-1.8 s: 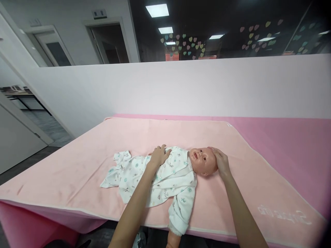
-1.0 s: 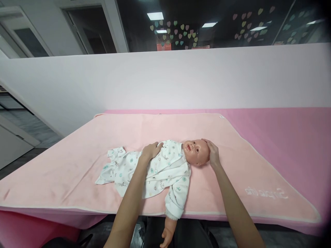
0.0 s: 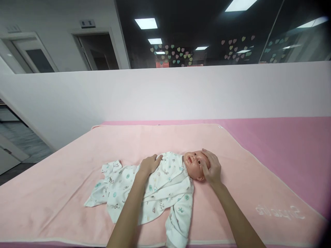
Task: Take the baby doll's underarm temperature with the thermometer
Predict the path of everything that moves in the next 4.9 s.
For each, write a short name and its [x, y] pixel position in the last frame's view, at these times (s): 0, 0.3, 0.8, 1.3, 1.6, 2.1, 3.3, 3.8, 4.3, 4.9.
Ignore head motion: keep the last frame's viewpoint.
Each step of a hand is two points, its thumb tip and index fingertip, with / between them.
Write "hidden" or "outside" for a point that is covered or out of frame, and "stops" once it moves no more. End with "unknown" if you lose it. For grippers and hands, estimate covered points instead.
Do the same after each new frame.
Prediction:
thermometer with blue end: hidden hidden hidden hidden hidden hidden hidden [207, 187] [209, 196] [216, 197]
white patterned baby onesie: [153, 189] [153, 189] [153, 189] [153, 189] [153, 189] [153, 189] [154, 185] [145, 185] [145, 186] [142, 185]
left hand: [162, 156]/[158, 162] [162, 155]/[158, 162] [162, 155]/[158, 162] [162, 155]/[158, 163] [162, 155]/[158, 163] [162, 156]/[158, 160] [165, 152]/[167, 155] [179, 166]/[180, 165] [182, 170]/[183, 170] [178, 169]/[180, 169]
right hand: [202, 160]/[201, 153] [207, 159]/[204, 152] [208, 161]/[207, 154] [208, 161]/[208, 154] [209, 161]/[208, 154] [207, 157]/[204, 151] [178, 160]/[174, 158] [229, 197]/[224, 191] [213, 200]/[211, 190] [181, 173]/[177, 167]

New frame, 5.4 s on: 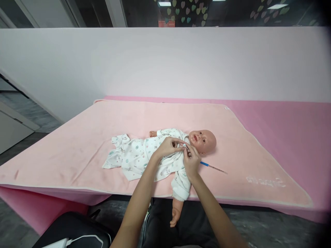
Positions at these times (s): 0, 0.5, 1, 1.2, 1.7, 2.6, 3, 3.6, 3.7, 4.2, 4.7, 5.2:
left hand: [185, 150]/[186, 145] [183, 147]/[185, 141] [184, 147]/[183, 142] [184, 145]/[182, 142] [182, 143]/[180, 142] [177, 160]/[177, 155] [170, 156]/[172, 154] [172, 156]/[173, 154] stops
right hand: [187, 149]/[184, 144] [186, 149]/[183, 144] [186, 150]/[182, 146] [186, 150]/[183, 148] [187, 150]/[186, 150] [189, 154]/[186, 155] [189, 152]/[184, 150] [184, 154]/[182, 149] [184, 154]/[182, 149] [184, 152]/[182, 148] [179, 155]/[175, 153] [180, 153]/[177, 152]

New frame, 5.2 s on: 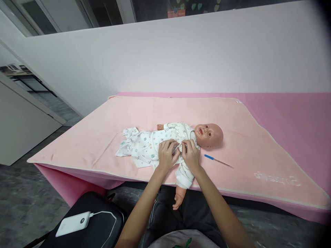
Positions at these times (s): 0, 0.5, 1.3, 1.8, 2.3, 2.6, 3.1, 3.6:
left hand: [178, 148]/[179, 144] [179, 148]/[178, 144] [178, 147]/[179, 144] [177, 148]/[179, 144] [177, 149]/[179, 148] [171, 149]/[171, 147] [169, 148]/[171, 145] [172, 153]/[170, 146]

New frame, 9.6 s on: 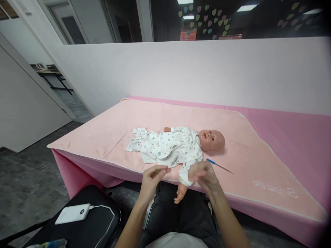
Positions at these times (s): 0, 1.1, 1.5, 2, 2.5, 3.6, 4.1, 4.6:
thermometer with blue end: [219, 166] [219, 166] [219, 166] [219, 166] [219, 166] [251, 169] [220, 161] [214, 168]
left hand: [164, 171]/[166, 173] [173, 151]/[174, 145] [172, 150]/[172, 145] [163, 151]/[162, 148] [176, 151]/[174, 147] [160, 149]/[158, 142] [160, 149]/[156, 142] [160, 151]/[160, 145]
right hand: [183, 163]/[181, 163] [175, 148]/[172, 147] [176, 147]/[173, 147] [176, 145]/[173, 145] [177, 146]/[175, 145] [249, 163]/[246, 175] [233, 148]/[240, 167] [233, 152]/[240, 173]

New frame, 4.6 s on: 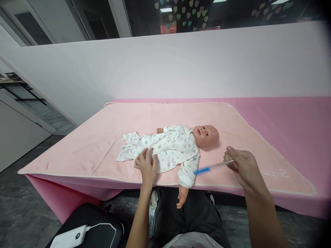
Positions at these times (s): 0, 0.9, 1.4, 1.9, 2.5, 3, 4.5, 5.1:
thermometer with blue end: [213, 167] [224, 162] [216, 156] [216, 159] [219, 160] stops
left hand: [155, 155]/[153, 150] [158, 160]/[154, 149] [140, 167]/[138, 166] [187, 142]/[188, 136] [185, 143]/[187, 142] [185, 144]/[186, 145] [176, 149]/[178, 148] [177, 149]/[176, 149]
right hand: [230, 147]/[239, 168] [223, 147]/[231, 165] [231, 151]/[230, 163] [224, 151]/[223, 149] [190, 144]/[185, 140] [190, 143]/[188, 142] [180, 147]/[179, 148] [182, 148]/[178, 146]

